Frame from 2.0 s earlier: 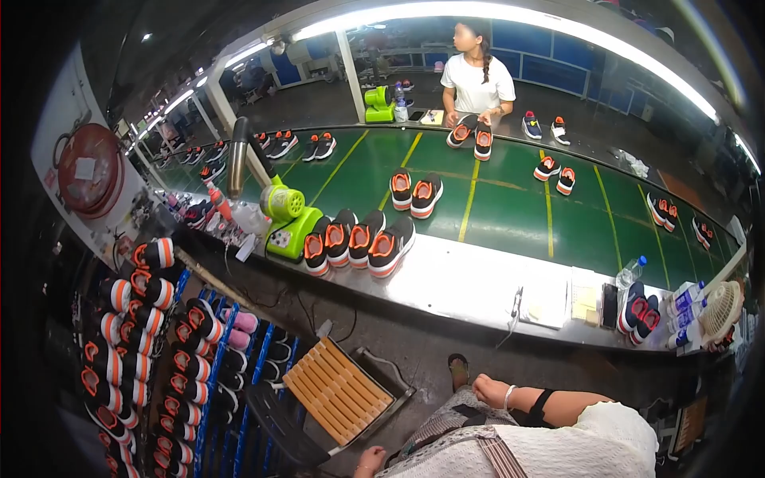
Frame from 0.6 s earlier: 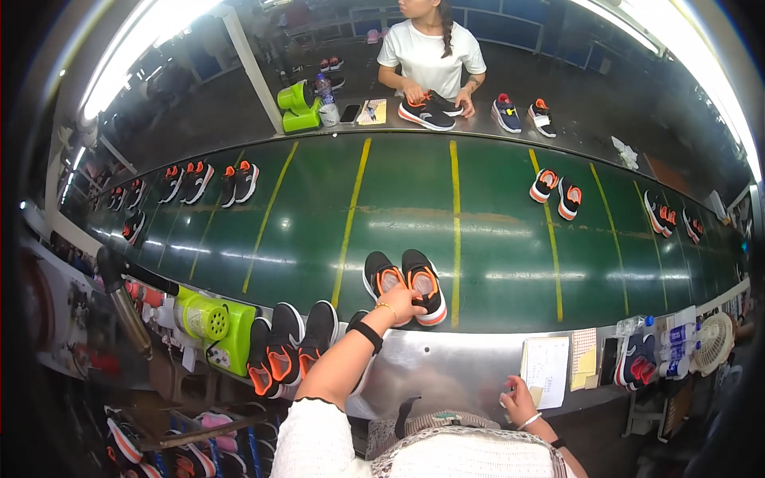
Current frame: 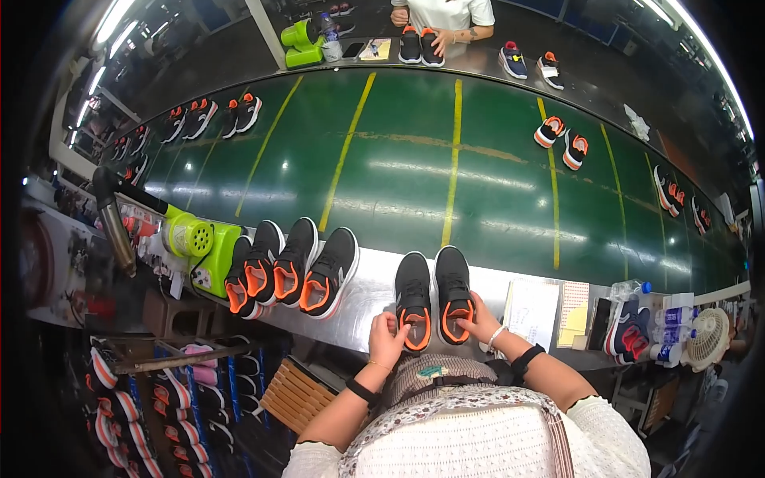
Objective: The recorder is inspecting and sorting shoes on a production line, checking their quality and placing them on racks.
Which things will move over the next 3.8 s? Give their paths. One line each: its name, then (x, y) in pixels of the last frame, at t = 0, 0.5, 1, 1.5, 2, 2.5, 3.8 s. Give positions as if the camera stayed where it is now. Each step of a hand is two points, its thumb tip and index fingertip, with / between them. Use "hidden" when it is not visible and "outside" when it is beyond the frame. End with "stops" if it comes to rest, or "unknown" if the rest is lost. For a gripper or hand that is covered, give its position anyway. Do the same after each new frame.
black and orange sneaker: (414, 299) (404, 298) (409, 306) (403, 313) (408, 320) (402, 306) (402, 332)
black and orange sneaker: (453, 294) (477, 286) (481, 294) (479, 296) (486, 291) (479, 287) (476, 302)
left hand: (406, 329)/(393, 313) (393, 323)/(398, 305) (394, 313)/(409, 301) (383, 321)/(398, 304) (391, 329)/(402, 305) (381, 328)/(391, 300) (357, 315)/(389, 290)
right hand: (460, 322)/(473, 291) (479, 303)/(469, 291) (478, 305)/(463, 295) (487, 313)/(473, 299) (485, 310)/(471, 295) (488, 316)/(473, 293) (505, 299)/(474, 273)

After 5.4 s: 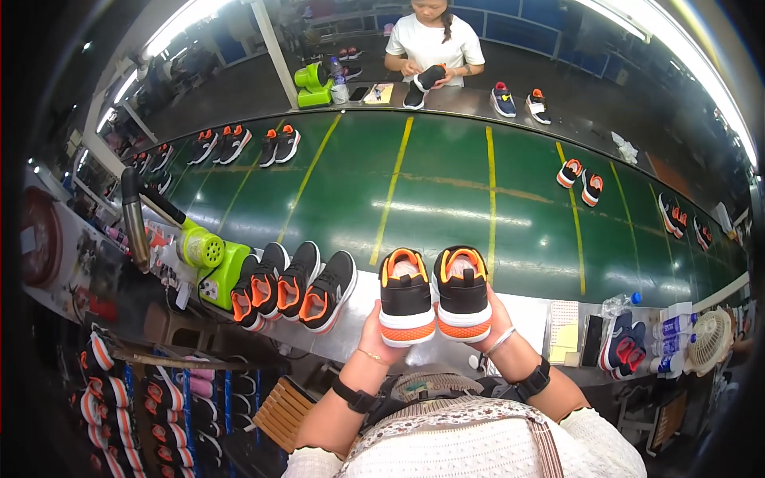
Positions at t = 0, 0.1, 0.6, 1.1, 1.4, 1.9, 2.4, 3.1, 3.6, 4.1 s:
black and orange sneaker: (405, 296) (406, 296) (357, 281) (351, 283) (349, 283) (349, 285) (347, 285) (352, 285) (346, 285) (397, 312)
black and orange sneaker: (461, 293) (461, 293) (490, 275) (490, 275) (487, 276) (485, 276) (486, 277) (490, 281) (494, 280) (469, 299)
left hand: (380, 297)/(410, 287) (385, 296)/(413, 287) (347, 301)/(356, 293) (344, 305)/(348, 296) (343, 305)/(348, 297) (344, 306)/(343, 298) (339, 307)/(345, 297) (338, 308)/(351, 295) (344, 310)/(348, 294) (355, 299)/(403, 296)
right hand: (482, 279)/(455, 276) (482, 281)/(451, 276) (501, 282)/(485, 279) (496, 286)/(487, 280) (494, 286)/(484, 281) (493, 287)/(482, 282) (492, 288)/(482, 283) (497, 292)/(486, 286) (497, 295)/(490, 287) (498, 295)/(457, 297)

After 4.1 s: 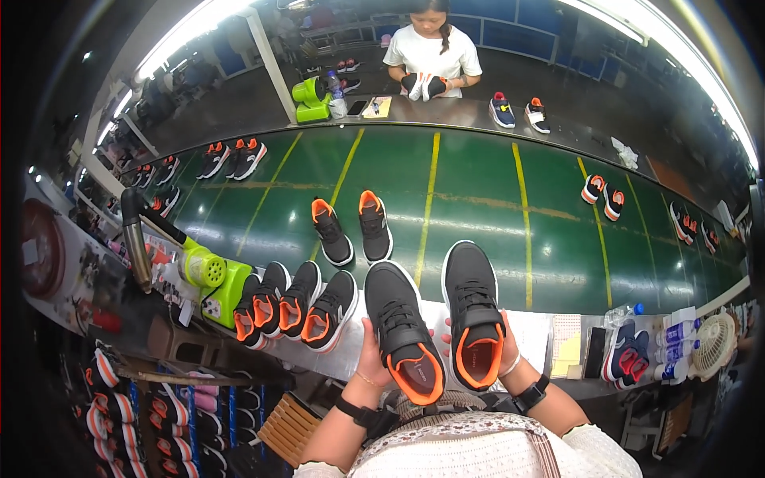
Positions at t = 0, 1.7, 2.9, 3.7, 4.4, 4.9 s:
black and orange sneaker: (402, 329) (427, 287) (430, 311) (410, 334) (416, 330) (416, 330)
black and orange sneaker: (473, 314) (493, 250) (470, 307) (444, 334) (448, 319) (448, 319)
black and orange sneaker: (374, 226) (374, 226) (374, 226) (374, 226) (374, 226) (411, 221)
black and orange sneaker: (331, 232) (331, 232) (331, 232) (331, 232) (364, 231) (378, 230)
left hand: (360, 317)/(407, 313) (398, 304)/(419, 308) (404, 311)/(427, 313) (393, 348)/(397, 338) (381, 225)/(362, 212) (408, 220)/(401, 218)
right hand: (502, 309)/(461, 312) (490, 274)/(464, 278) (492, 313)/(467, 319) (469, 351)/(465, 343) (468, 357)/(470, 360) (475, 330)/(477, 335)

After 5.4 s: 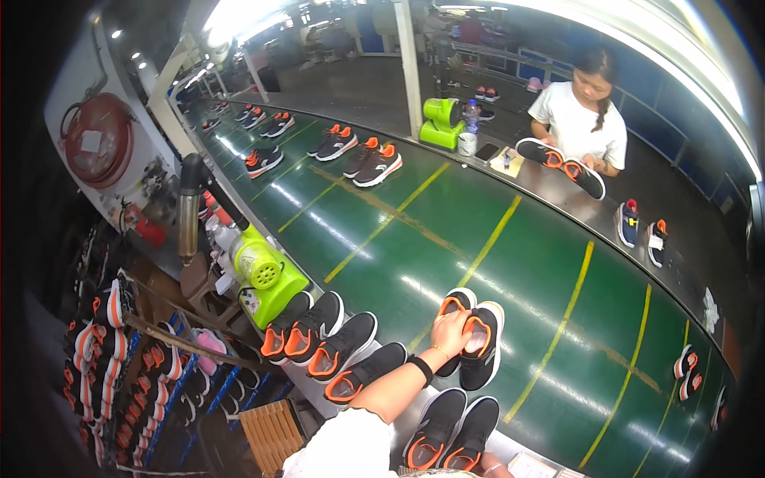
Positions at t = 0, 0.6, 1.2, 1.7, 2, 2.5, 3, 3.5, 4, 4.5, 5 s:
black and orange sneaker: (482, 345) (462, 322) (460, 316) (465, 339) (464, 342) (414, 390) outside (402, 477) (418, 457) (425, 443) (416, 452)
black and orange sneaker: (453, 327) (488, 303) (477, 337) (478, 342) (475, 344) (422, 346) (428, 443) (415, 445) (449, 448) (454, 443) (468, 450)
left hand: (468, 331)/(468, 313) (472, 329)/(484, 332) (440, 355)/(449, 342) (456, 386)/(460, 359) (465, 380)/(455, 364) (406, 366)/(401, 343) (380, 469)/(377, 436) (379, 472)/(374, 443) (420, 475)/(410, 449) outside/(431, 453) (390, 476)/(392, 442)
right hand: (471, 442)/(468, 447) (466, 450)/(459, 453) (468, 449)/(461, 452) (453, 445)/(448, 449) (449, 443)/(446, 445) (514, 461)/(508, 455) unknown

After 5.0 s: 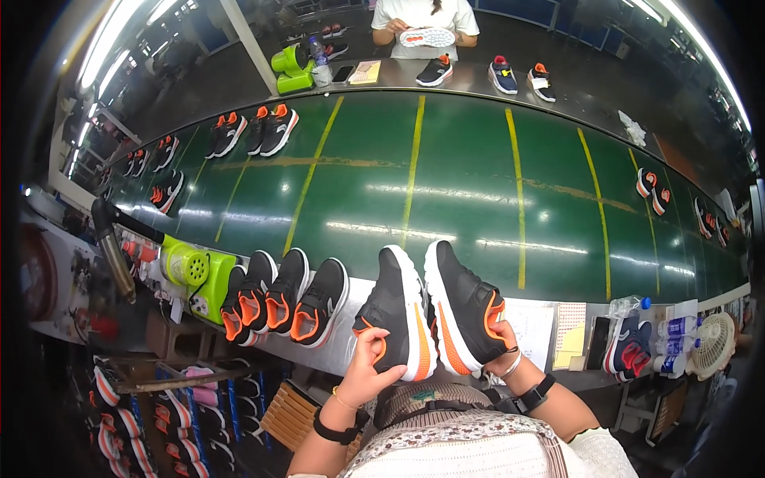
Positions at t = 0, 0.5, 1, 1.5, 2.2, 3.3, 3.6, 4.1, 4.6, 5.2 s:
black and orange sneaker: (396, 314) (396, 315) (392, 326) (376, 346) (372, 346) (304, 404) (292, 455) outside outside hidden
black and orange sneaker: (464, 310) (466, 310) (465, 317) (462, 318) (458, 319) (351, 358) (310, 419) (292, 468) outside hidden
left hand: (406, 369)/(387, 334) (406, 379)/(386, 350) (407, 402)/(387, 382) (401, 418)/(377, 403) (399, 428)/(374, 412) (343, 428)/(323, 408) (321, 456)/(281, 435) outside outside unknown
right hand: (490, 325)/(468, 317) (491, 329)/(464, 316) (475, 342)/(452, 324) unknown

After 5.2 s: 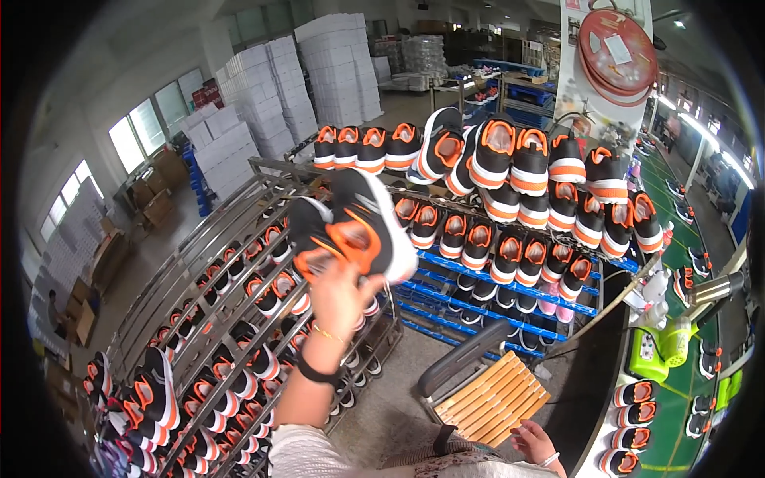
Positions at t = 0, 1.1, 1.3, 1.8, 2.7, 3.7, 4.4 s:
right hand: (524, 429)/(521, 423) outside outside outside outside outside/(619, 477) outside/(635, 477)

